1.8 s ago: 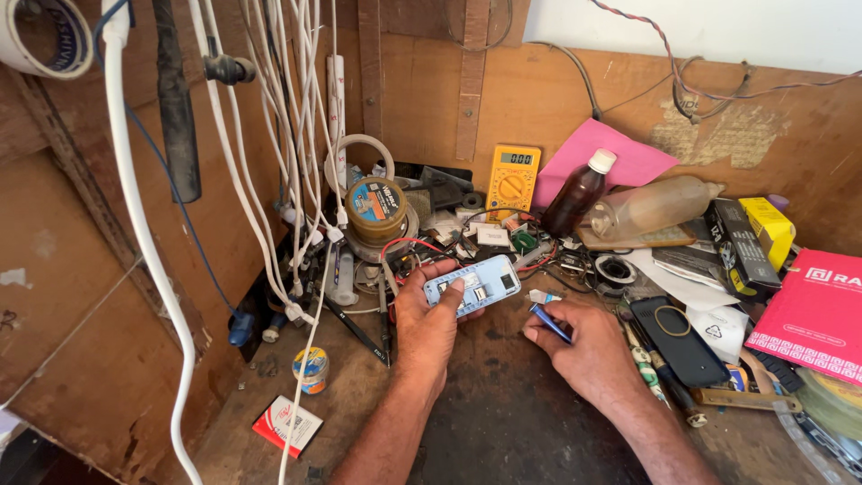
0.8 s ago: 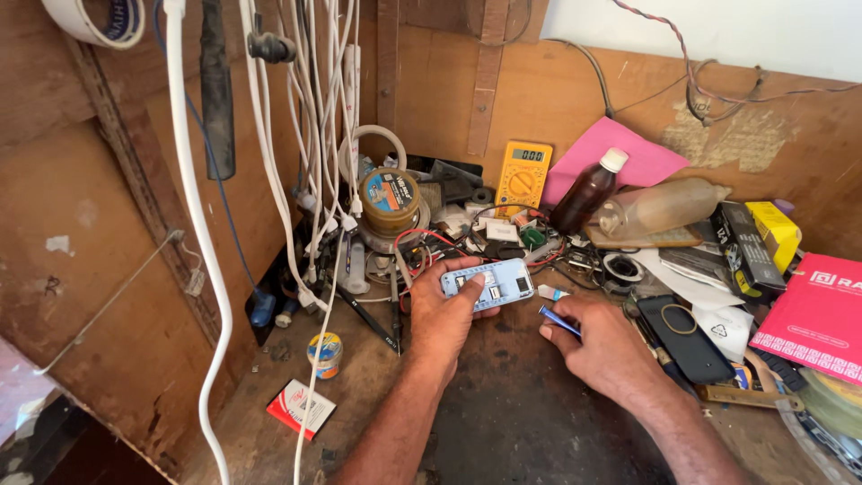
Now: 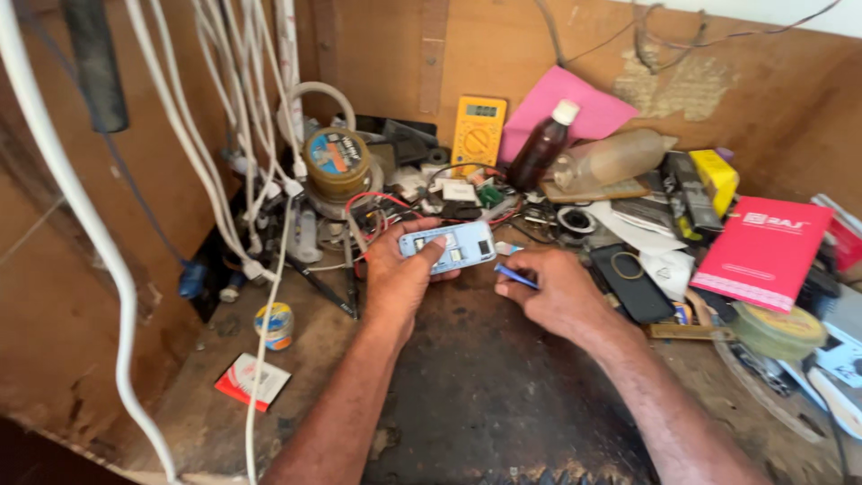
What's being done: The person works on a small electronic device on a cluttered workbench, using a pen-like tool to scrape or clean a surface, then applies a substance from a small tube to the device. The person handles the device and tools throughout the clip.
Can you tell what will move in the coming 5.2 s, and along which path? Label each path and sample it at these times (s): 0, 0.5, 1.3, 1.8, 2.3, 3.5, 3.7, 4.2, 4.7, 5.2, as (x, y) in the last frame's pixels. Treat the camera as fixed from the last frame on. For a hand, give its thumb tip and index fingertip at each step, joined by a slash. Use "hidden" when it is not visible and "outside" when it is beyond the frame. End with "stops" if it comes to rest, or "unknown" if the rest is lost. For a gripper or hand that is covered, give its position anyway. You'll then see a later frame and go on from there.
light blue mobile phone with open back: (447, 248) (469, 264) stops
blue pen-like screwdriver: (519, 278) (546, 246) (502, 234) (501, 236) (507, 236) (524, 241) (517, 245) (512, 248) stops
left hand: (441, 237)/(438, 223) (466, 255)/(466, 237) (465, 265)/(463, 242) (465, 266)/(461, 242) (466, 266)/(466, 244) (460, 260)/(466, 242) stops
right hand: (501, 292)/(507, 280) (532, 250)/(540, 258) (482, 246)/(480, 244) (477, 248)/(476, 249) (474, 246)/(473, 243) (520, 240)/(533, 221) (515, 242)/(528, 225) (508, 249)/(518, 232) (504, 251)/(511, 234) (494, 246)/(512, 239)

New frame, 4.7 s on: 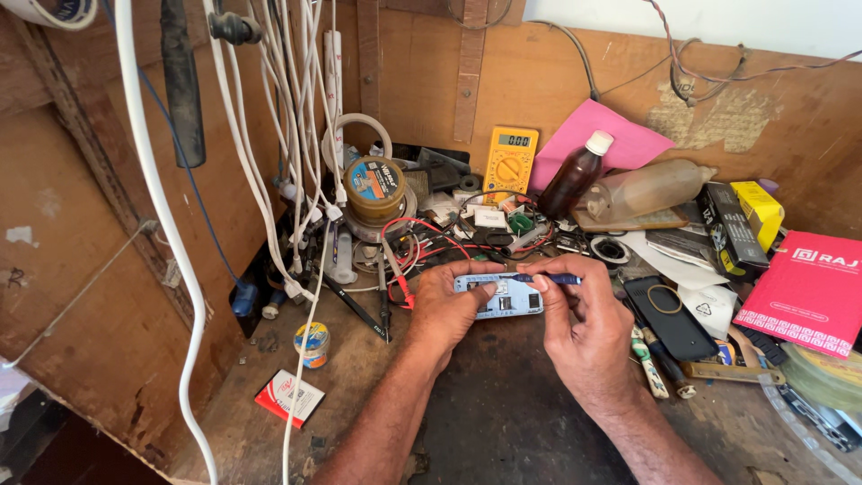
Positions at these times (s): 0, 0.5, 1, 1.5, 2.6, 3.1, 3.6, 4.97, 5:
right hand: (541, 281)/(549, 265) (531, 276)/(549, 270) (526, 273)/(541, 262) (519, 265)/(538, 258) (536, 281)/(551, 269) (532, 283)/(548, 271) (531, 282)/(546, 271) (528, 268)/(545, 252) (530, 268)/(543, 251)

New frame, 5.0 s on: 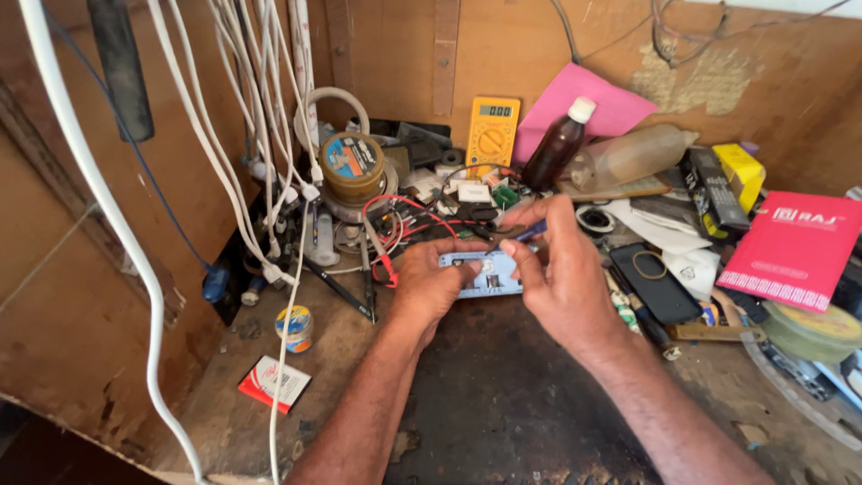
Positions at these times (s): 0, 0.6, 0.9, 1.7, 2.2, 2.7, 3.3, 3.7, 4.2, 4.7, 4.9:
light blue mobile phone with open back: (482, 273) (480, 277) (480, 276) (480, 276) (479, 274) (480, 276) (478, 274) (465, 246) (465, 243) (465, 255) (461, 253)
blue pen-like screwdriver: (525, 236) (518, 233) (521, 232) (518, 228) (517, 226) (518, 230) (528, 229) (572, 248) (553, 260) (533, 274) (533, 274)
left hand: (480, 270)/(484, 250) (479, 272)/(485, 254) (480, 273)/(486, 252) (480, 272)/(484, 252) (480, 267)/(484, 250) (479, 267)/(484, 250) (478, 266)/(483, 248) (455, 240)/(454, 223) (456, 224)/(450, 224) (451, 237)/(452, 232) (458, 242)/(450, 230)
right hand: (509, 239)/(522, 220) (500, 238)/(521, 219) (502, 240)/(516, 212) (502, 238)/(515, 210) (505, 238)/(521, 215) (496, 234)/(521, 220) (500, 232)/(531, 214) (563, 241)/(577, 240) (449, 294)/(452, 288) (263, 415)/(306, 374) (274, 411)/(316, 379)

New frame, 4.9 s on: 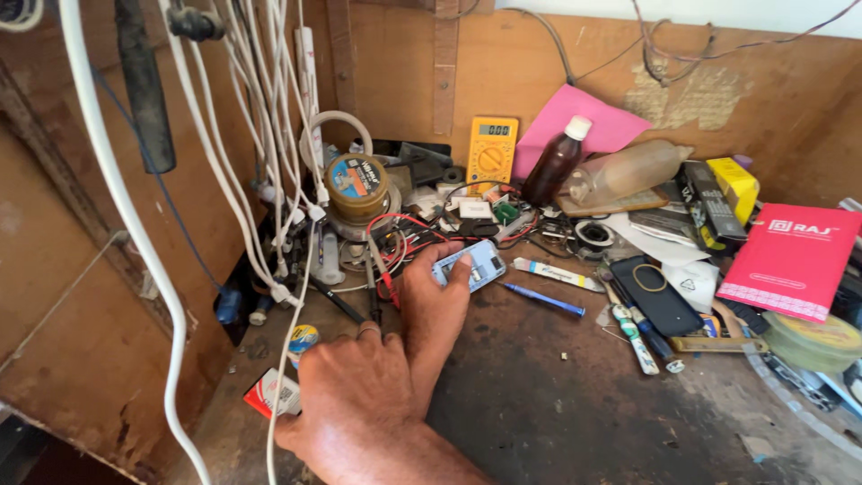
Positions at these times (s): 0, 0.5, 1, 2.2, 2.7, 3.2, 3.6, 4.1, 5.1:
light blue mobile phone with open back: (469, 268) (474, 268) (466, 274) (507, 261) (504, 242) stops
red and white phone battery: (273, 395) (294, 373) (274, 402) (512, 244) (494, 270) (501, 277) (491, 276) (490, 276) (500, 284)
left hand: (466, 258)/(457, 246) (472, 271)/(459, 252) (470, 266)/(461, 250) (470, 249)/(478, 230) (498, 272)/(495, 269) (497, 280)/(505, 273) (504, 263)/(506, 250) (503, 260)/(502, 266) (508, 259)/(514, 254)
right hand: (290, 424)/(330, 392) (337, 381)/(352, 368) (312, 399)/(333, 386) (536, 249)/(532, 251) (554, 276)/(559, 267) (543, 294)/(540, 283) (556, 292)/(559, 286) (663, 305)/(671, 306) (645, 297)/(642, 304)

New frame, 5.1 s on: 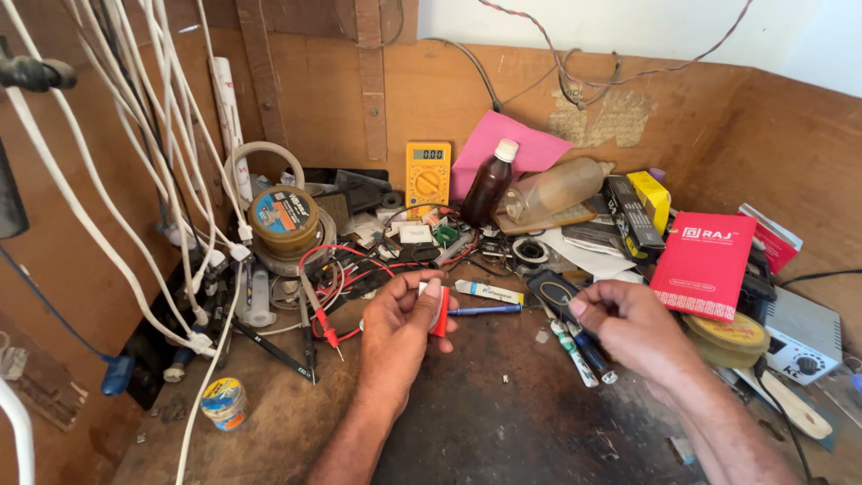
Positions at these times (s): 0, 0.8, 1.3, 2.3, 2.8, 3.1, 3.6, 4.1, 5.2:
red and white phone battery: (434, 309) (427, 317) (422, 316) (431, 307) (410, 292) stops
small metal blade: hidden (466, 305) (455, 307) (476, 290) (451, 286) (441, 299) (434, 302) (430, 303) (429, 307)
left hand: (434, 284)/(442, 278) (455, 307)/(455, 328) (457, 298)/(445, 320) (439, 296)/(441, 284) (419, 287)/(420, 273) (421, 291)/(425, 277) (413, 289)/(418, 281) stops
right hand: (570, 307)/(569, 314) (471, 314)/(459, 292) (468, 314)/(469, 302) (487, 295)/(485, 292) (457, 298)/(456, 293) (453, 302)/(455, 298) (450, 307)/(449, 302) (443, 311)/(443, 304) (443, 313)/(442, 306)

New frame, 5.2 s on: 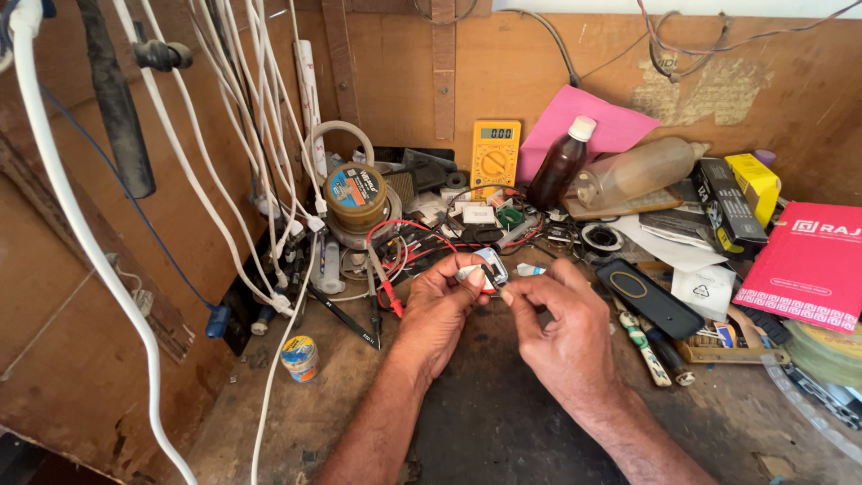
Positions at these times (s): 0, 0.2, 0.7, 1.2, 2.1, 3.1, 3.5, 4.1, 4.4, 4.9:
small metal blade: (498, 288) (497, 288) (498, 286) (497, 287) (500, 291) (495, 285) (497, 282) (523, 270) stops
left hand: (482, 272)/(488, 267) (482, 272)/(488, 267) (482, 273)/(487, 268) (482, 272)/(487, 267) (486, 274)/(490, 268) (479, 271)/(485, 262) (479, 271)/(484, 263) (463, 247)/(487, 266) (491, 271)/(496, 256) (493, 270)/(495, 262)
right hand: (513, 295)/(512, 288) (511, 295)/(511, 290) (510, 295)/(510, 289) (513, 299)/(510, 288) (514, 299)/(511, 291) (511, 298)/(508, 288) (509, 295)/(506, 284) (539, 274)/(536, 269) stops

